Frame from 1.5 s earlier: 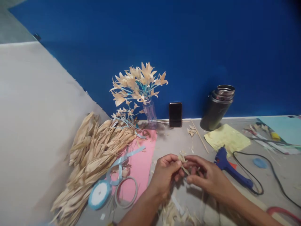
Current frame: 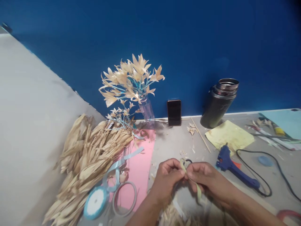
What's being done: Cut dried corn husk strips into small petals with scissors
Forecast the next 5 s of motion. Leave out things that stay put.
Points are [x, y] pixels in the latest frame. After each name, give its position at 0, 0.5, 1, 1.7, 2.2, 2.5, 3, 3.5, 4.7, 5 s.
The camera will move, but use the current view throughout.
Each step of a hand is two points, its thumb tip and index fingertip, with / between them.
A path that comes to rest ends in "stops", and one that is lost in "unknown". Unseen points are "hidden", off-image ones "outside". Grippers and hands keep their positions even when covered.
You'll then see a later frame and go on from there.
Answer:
dried corn husk strip: [189, 175] [183, 172] [159, 171] [191, 170] [183, 171] [181, 173] [175, 174] [164, 165] [155, 176] [188, 177]
left hand: [187, 171]/[183, 172] [182, 176]/[183, 178] [157, 171]/[152, 175] [184, 165]/[192, 167] [184, 167]/[181, 168] [180, 165]/[175, 168] [168, 159]/[167, 159] [160, 158]/[157, 160] [160, 171]/[158, 179] [186, 178]/[189, 177]
right hand: [185, 169]/[189, 182] [189, 172]/[188, 177] [197, 161]/[197, 164] [192, 171]/[194, 173] [188, 178]/[188, 185] [189, 181]/[191, 188] [190, 175]/[195, 182] [190, 171]/[193, 179] [192, 168]/[197, 178] [192, 175]/[198, 184]

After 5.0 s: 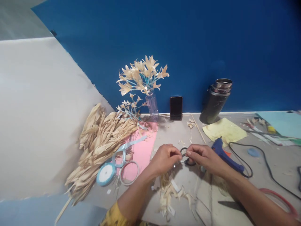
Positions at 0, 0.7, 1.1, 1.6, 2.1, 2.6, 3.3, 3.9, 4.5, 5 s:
black-handled scissors: [183, 159] [183, 159] [183, 159] [183, 159] [183, 159] [182, 161] [181, 151] [178, 165] [177, 166] [184, 154]
dried corn husk strip: [182, 155] [181, 151] [184, 152] [186, 152] [177, 149] [164, 156] [150, 147] [164, 145] [164, 146] [168, 153]
left hand: [181, 156]/[183, 155] [182, 144]/[179, 146] [187, 150]/[184, 148] [192, 154]/[189, 149] [177, 143]/[175, 144] [168, 144]/[166, 145] [155, 147]/[153, 146] [161, 138]/[162, 137] [157, 137]/[163, 136] [165, 141]/[170, 141]
right hand: [186, 153]/[190, 161] [185, 151]/[185, 158] [187, 150]/[188, 156] [187, 151]/[188, 157] [184, 155]/[187, 161] [190, 157]/[189, 158] [184, 159]/[183, 159] [187, 166]/[181, 180] [186, 166]/[180, 182] [181, 153]/[183, 165]

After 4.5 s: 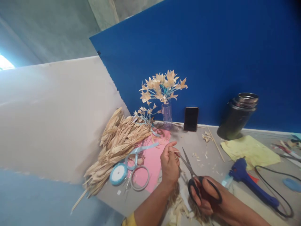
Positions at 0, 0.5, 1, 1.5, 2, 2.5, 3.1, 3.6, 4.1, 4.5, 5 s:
black-handled scissors: [194, 176] [201, 165] [204, 169] [204, 165] stops
dried corn husk strip: [178, 154] [181, 162] [186, 155] [199, 160] [183, 146] [209, 161] [212, 166] [203, 165] [200, 165] [194, 170] [194, 167]
left hand: [172, 144]/[176, 144] [179, 150]/[184, 150] [190, 155]/[190, 151] [196, 161]/[199, 157] [186, 147]/[189, 143] [212, 167]/[208, 169] [215, 172]/[209, 176] [208, 169]/[203, 172] [204, 174]/[204, 178] [190, 159]/[191, 154] [191, 167]/[192, 168]
right hand: [202, 179]/[194, 197] [196, 166]/[197, 179] [211, 178]/[210, 177] [203, 160]/[205, 166] [220, 150]/[220, 154] [217, 150]/[216, 155] [216, 150]/[214, 154] [202, 160]/[202, 164] [200, 163]/[202, 168] [199, 168]/[200, 174] [199, 169]/[200, 172]

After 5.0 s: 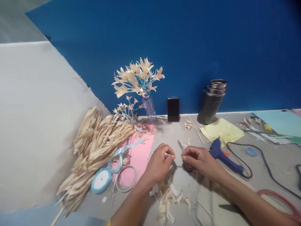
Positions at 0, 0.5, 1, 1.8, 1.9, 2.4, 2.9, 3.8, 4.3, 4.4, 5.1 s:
left hand: [175, 157]/[176, 159] [184, 157]/[183, 156] [181, 159]/[179, 156] [180, 156]/[182, 155] [180, 155]/[181, 154] [178, 156]/[180, 158] [181, 157]/[181, 161] [180, 156]/[184, 158] [181, 154]/[180, 155] [179, 152]/[178, 154] [179, 153]/[176, 154]

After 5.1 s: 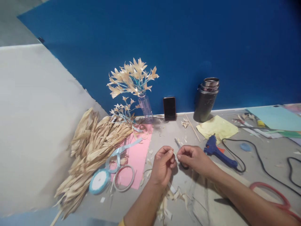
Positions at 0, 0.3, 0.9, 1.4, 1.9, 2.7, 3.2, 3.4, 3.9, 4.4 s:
left hand: [174, 151]/[172, 152] [172, 150]/[170, 151] [177, 154]/[174, 154] [174, 153]/[172, 152] [172, 151]/[170, 152] [177, 157]/[181, 155] [174, 157]/[177, 159] [171, 153]/[175, 153] [179, 159]/[178, 159] [178, 157]/[173, 157]
right hand: [177, 157]/[179, 160] [178, 155]/[180, 158] [177, 157]/[175, 158] [178, 155]/[175, 162] [179, 153]/[179, 163] [180, 156]/[178, 161] [181, 153]/[180, 160] [182, 151]/[181, 157] [180, 154]/[179, 160] [177, 157]/[179, 166]

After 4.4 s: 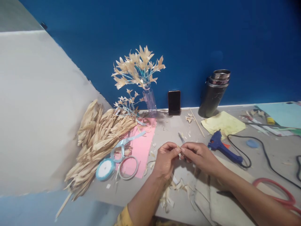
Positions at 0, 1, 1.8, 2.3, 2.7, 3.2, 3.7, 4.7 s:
dried corn husk strip: [180, 151] [181, 150] [180, 150] [182, 143] [179, 144] [181, 143] [181, 145] [182, 148]
left hand: [182, 150]/[177, 149] [182, 150]/[182, 148] [180, 151]/[181, 154] [183, 147]/[185, 142] [176, 144]/[178, 138] [180, 142]/[183, 136] [179, 141]/[179, 141] [182, 144]/[179, 153]
right hand: [181, 149]/[183, 159] [179, 149]/[182, 161] [183, 150]/[183, 154] [185, 141]/[185, 146] [184, 143]/[182, 147] [184, 142]/[182, 147] [183, 144]/[183, 150] [181, 146]/[182, 156]

